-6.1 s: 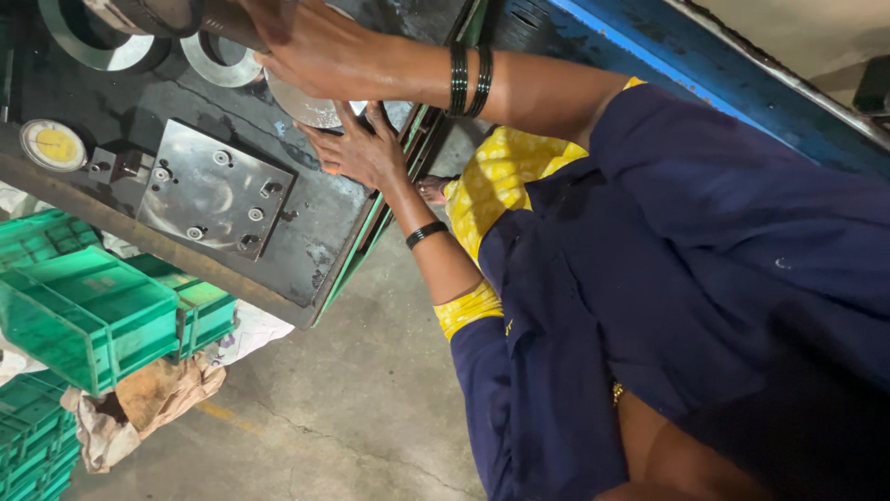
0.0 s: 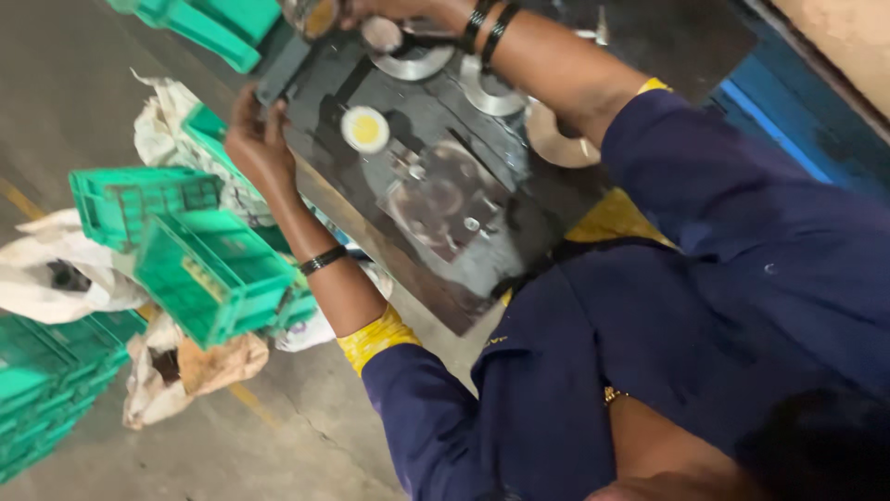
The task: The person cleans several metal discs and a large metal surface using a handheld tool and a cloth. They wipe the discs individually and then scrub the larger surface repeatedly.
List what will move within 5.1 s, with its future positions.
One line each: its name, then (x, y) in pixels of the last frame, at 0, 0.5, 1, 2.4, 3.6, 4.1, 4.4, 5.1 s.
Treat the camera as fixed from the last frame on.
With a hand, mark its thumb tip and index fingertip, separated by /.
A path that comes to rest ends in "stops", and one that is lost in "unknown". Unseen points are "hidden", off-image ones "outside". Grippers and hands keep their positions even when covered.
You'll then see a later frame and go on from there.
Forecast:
dial bore gauge: (438, 25) (449, 28) (459, 31) stops
shiny steel disc with centre hole: (566, 131) (566, 131) (566, 131) outside hidden hidden hidden hidden
left hand: (281, 102)/(255, 82) (294, 99)/(280, 84) (283, 137)/(255, 130) outside (806, 223)/(819, 232) outside outside outside

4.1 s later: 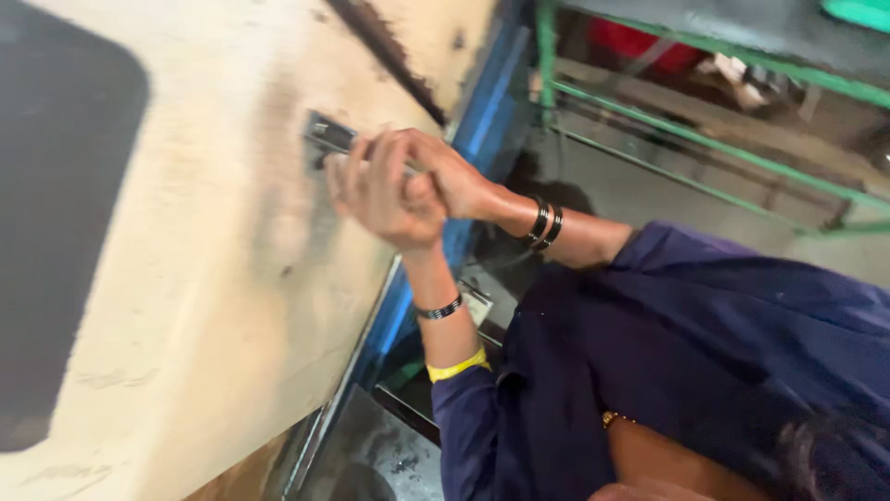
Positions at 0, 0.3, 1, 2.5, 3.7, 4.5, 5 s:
left hand: (415, 180)/(403, 142) (438, 127)/(429, 152) (439, 132)/(437, 152) (439, 113)/(435, 137) (439, 129)/(438, 153) (444, 93)/(441, 122) (457, 112)/(446, 131)
right hand: (410, 187)/(390, 144) (403, 168)/(380, 156) (414, 154)/(391, 160) (431, 146)/(430, 139) (439, 173)/(433, 161) (466, 85)/(441, 97) (466, 137)/(453, 140)

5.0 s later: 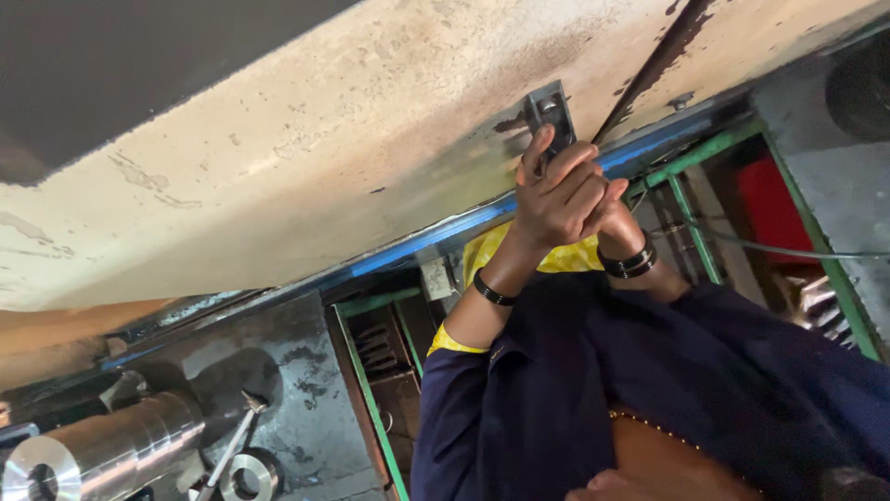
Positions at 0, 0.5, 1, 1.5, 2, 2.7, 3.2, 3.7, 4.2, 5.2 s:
left hand: (622, 182)/(594, 186) (614, 176)/(592, 178) (614, 180)/(590, 188) (600, 192)/(586, 195) (571, 200)/(559, 203) (534, 173)/(538, 177) (484, 161)/(522, 164) (546, 151)/(567, 145) (522, 172)/(536, 165) (477, 93)/(471, 115)
right hand: (578, 176)/(563, 165) (582, 164)/(558, 163) (565, 160)/(535, 153) (575, 163)/(541, 163) (539, 182)/(531, 150) (535, 248)/(524, 188) (539, 242)/(533, 198) (577, 175)/(595, 140) (602, 174)/(592, 157) (748, 441)/(747, 458)

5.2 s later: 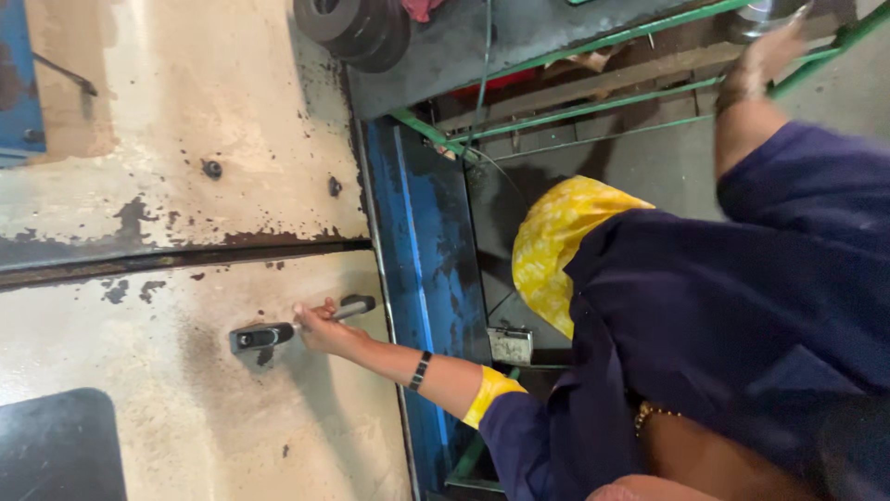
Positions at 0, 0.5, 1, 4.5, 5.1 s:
left hand: (297, 310)/(315, 315) (298, 296)/(299, 316) (282, 294)/(292, 305) (322, 329)/(339, 336) (369, 369)/(388, 364)

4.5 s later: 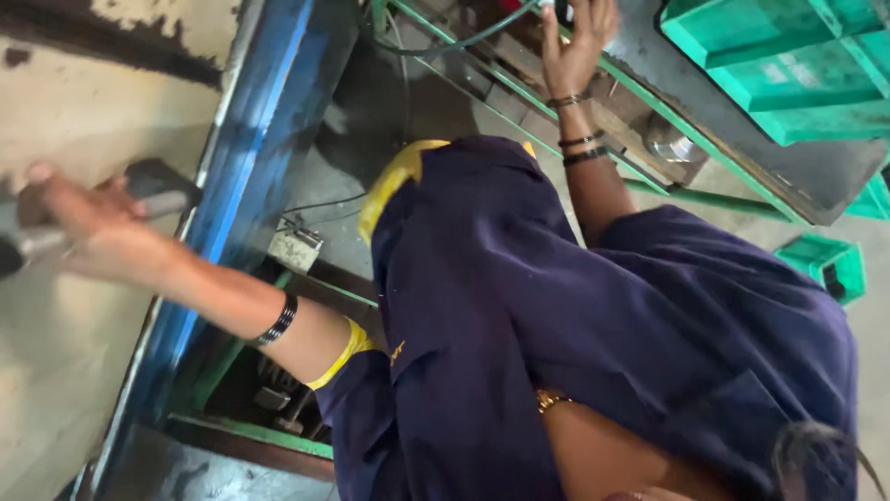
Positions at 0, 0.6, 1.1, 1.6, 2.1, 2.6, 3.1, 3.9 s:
left hand: (33, 173)/(67, 196) (99, 250)/(140, 255) (105, 214)/(147, 229) (90, 188)/(100, 190) (86, 175)/(94, 187) (68, 178)/(100, 196) (26, 176)/(58, 196) (40, 163)/(60, 174)

